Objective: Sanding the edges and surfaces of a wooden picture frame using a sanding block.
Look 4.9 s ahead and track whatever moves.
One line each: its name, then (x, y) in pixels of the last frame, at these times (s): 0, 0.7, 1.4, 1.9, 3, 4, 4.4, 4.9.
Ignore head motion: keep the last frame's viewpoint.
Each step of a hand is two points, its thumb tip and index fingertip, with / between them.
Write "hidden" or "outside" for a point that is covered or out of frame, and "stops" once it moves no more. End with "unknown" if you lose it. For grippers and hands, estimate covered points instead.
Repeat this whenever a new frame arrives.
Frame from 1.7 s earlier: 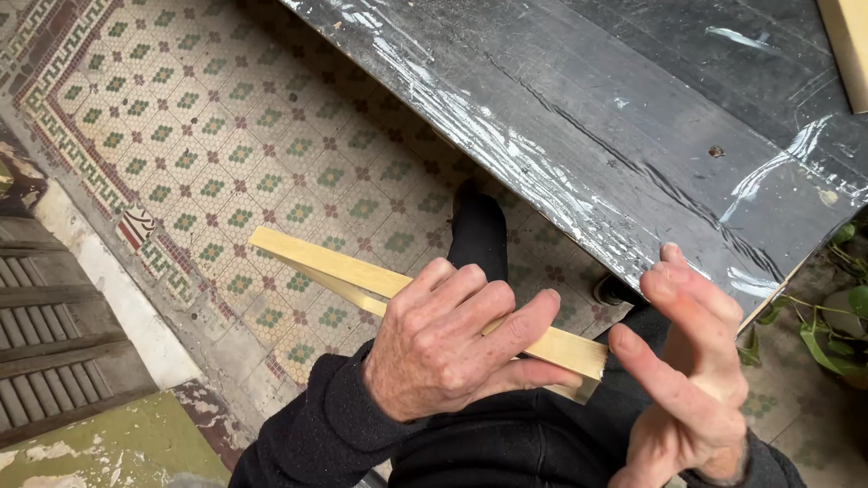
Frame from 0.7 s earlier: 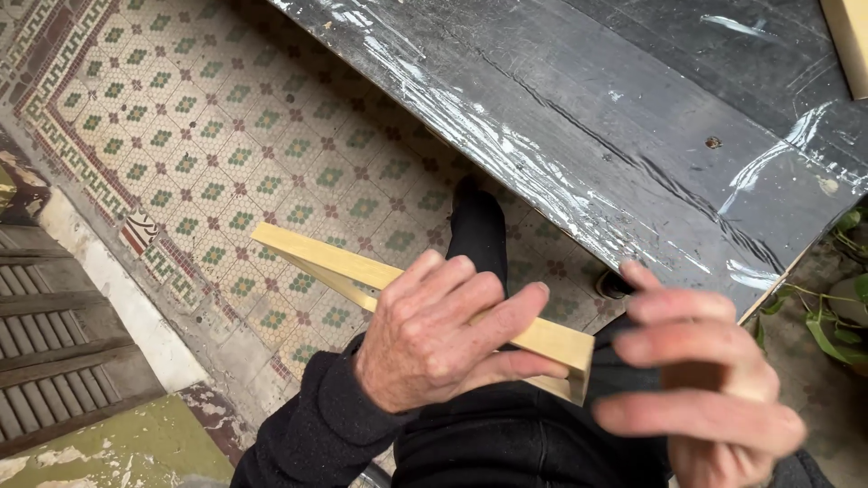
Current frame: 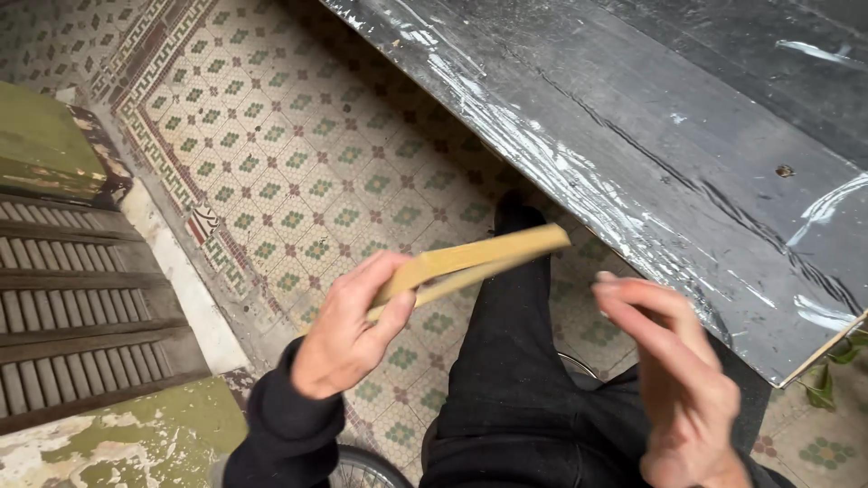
wooden picture frame: (441, 274) (438, 256) (442, 249) (447, 255) (439, 256) (443, 269) (441, 296) (441, 299)
left hand: (412, 295)/(425, 280) (546, 322)/(540, 293) (551, 322)/(548, 294) (551, 321)/(549, 290) (306, 178)/(331, 167) (611, 363)/(546, 282) (605, 366)/(548, 294) (600, 377)/(545, 304)
right hand: (672, 483)/(612, 303) (533, 471)/(600, 299) (624, 464)/(605, 304) (640, 487)/(625, 323) (542, 357)/(646, 303) (607, 390)/(677, 320) (603, 458)/(630, 333) outside/(623, 333)

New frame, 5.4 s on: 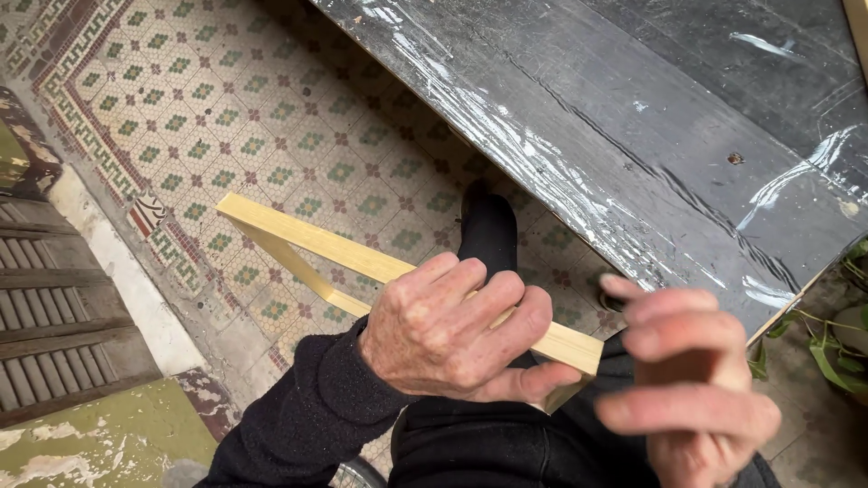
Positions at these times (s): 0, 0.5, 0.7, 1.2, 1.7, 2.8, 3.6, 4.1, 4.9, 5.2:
wooden picture frame: (414, 305) (415, 311) (416, 315) (416, 317) (416, 319) (408, 324) (415, 322) (415, 318) (415, 312) (404, 321)
left hand: (579, 368)/(521, 303) (575, 374)/(521, 306) (578, 379)/(520, 311) (579, 379)/(521, 314) (575, 376)/(522, 312) (576, 372)/(519, 318) (574, 380)/(521, 320) (553, 360)/(522, 320) (552, 366)/(518, 318) (550, 351)/(516, 314)
right hand: (690, 470)/(616, 401) (614, 411)/(601, 379) (689, 416)/(629, 350) (667, 461)/(598, 394) (605, 420)/(599, 377) (619, 482)/(600, 374) (672, 471)/(594, 376) (581, 386)/(671, 282) (666, 485)/(611, 365) (627, 469)/(607, 376)

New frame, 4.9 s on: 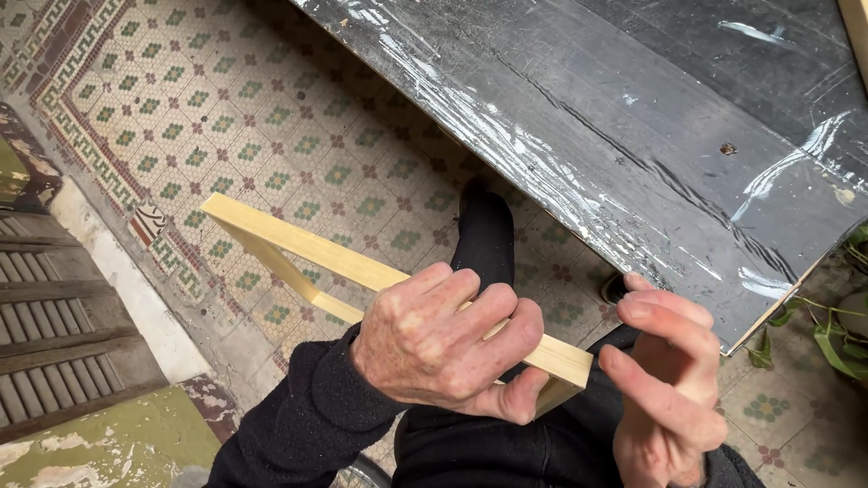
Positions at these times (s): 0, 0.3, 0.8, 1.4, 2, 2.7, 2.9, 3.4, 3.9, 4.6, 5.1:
wooden picture frame: (403, 312) (393, 321) (394, 294) (352, 187) (573, 112) (666, 142) stops
left hand: (544, 362)/(509, 314) (542, 347)/(508, 310) (544, 355)/(512, 311) (463, 308)/(454, 247) (580, 262)/(617, 237) (562, 252)/(639, 180) (563, 264)/(620, 182) (540, 283)/(609, 199) (571, 310)/(709, 249) (477, 306)/(489, 314) (519, 250)/(608, 168)
right hand: (660, 478)/(605, 359) (620, 463)/(600, 370) (695, 483)/(653, 342) (549, 264)/(535, 219) (568, 379)/(564, 327) (548, 419)/(577, 307) (557, 411)/(597, 294) (549, 427)/(592, 294) (620, 367)/(612, 294) outside/(846, 314) (597, 384)/(606, 327)

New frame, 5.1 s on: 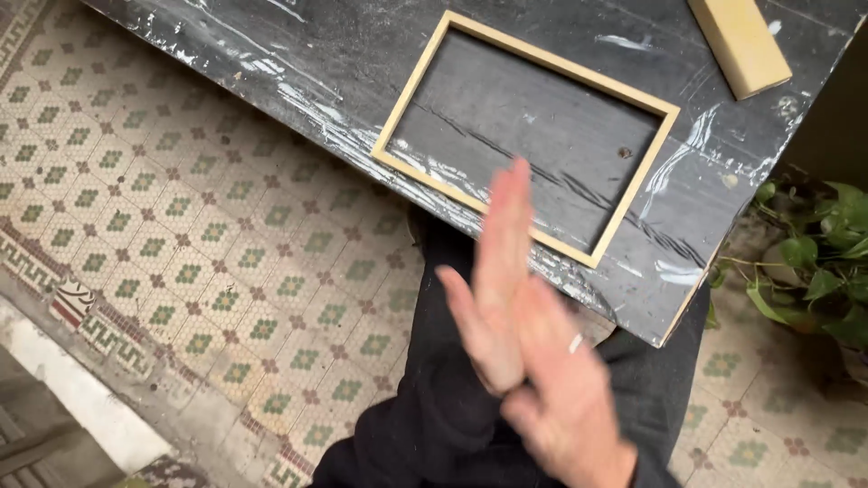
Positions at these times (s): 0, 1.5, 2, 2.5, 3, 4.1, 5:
wooden sanding block: (739, 41) (710, 190) (646, 298) (653, 295) (656, 290) (607, 281) (634, 267)
left hand: (422, 268)/(494, 159) (545, 284)/(572, 271) (533, 283)/(554, 266) (543, 289)/(560, 278) (542, 284)/(562, 272) (536, 281)/(557, 264) (528, 293)/(557, 275)
right hand: (533, 371)/(532, 309) (701, 255)/(731, 194) (626, 340)/(632, 290) (627, 334)/(637, 289) (625, 330)/(639, 289) (605, 345)/(620, 304) (609, 326)/(622, 282)

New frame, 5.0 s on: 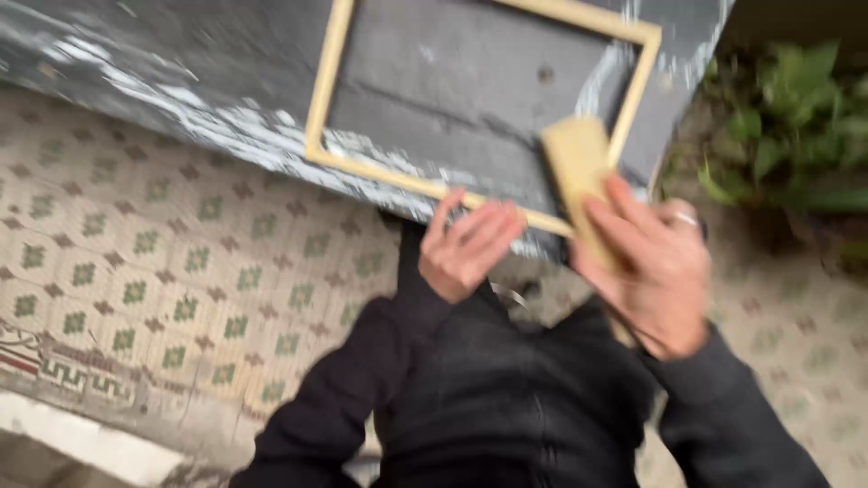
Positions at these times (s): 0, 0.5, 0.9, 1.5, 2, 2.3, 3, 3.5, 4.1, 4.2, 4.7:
wooden sanding block: (597, 210) (603, 198) (600, 245) (612, 212) (614, 208) (584, 215) (626, 211) (638, 234) (604, 218) (592, 252) (586, 254)
right hand: (581, 261)/(587, 214) (594, 265)/(594, 217) (609, 273)/(604, 228) (607, 274)/(600, 231) (600, 269)/(600, 227) (591, 270)/(590, 227) (602, 261)/(603, 215) (613, 275)/(613, 228) (587, 283)/(588, 237) (601, 286)/(598, 243) (603, 290)/(602, 246)

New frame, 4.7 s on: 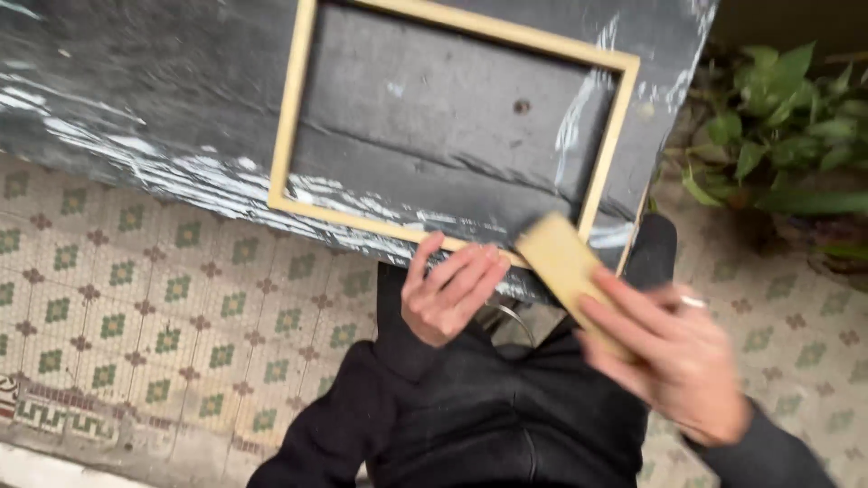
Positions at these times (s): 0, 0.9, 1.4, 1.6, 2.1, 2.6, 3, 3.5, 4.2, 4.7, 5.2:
wooden picture frame: (450, 129) (450, 129) (450, 129) (450, 129) (450, 129) (450, 129) (458, 132) (467, 128) (488, 132) stops
wooden sanding block: (586, 291) (602, 251) (604, 252) (614, 274) (603, 285) (593, 291) (756, 323) (738, 303) (565, 249) (562, 263) (563, 260)
left hand: (485, 275)/(502, 258) (485, 271)/(502, 255) (483, 276)/(500, 255) (481, 269)/(497, 255) (485, 265)/(501, 254) (487, 272)/(492, 267) (542, 294)/(509, 237) (510, 294)/(523, 250) (498, 283)/(504, 258) (501, 285)/(506, 265) (497, 291)/(503, 266)
right hand: (605, 327)/(602, 285) (587, 312)/(586, 265) (584, 300)/(582, 259) (608, 301)/(606, 259) (617, 309)/(607, 272) (616, 323)/(608, 281) (703, 362)/(742, 328) (779, 329)/(758, 255) (595, 293)/(590, 254) (586, 309)/(578, 271) (590, 302)/(581, 266)

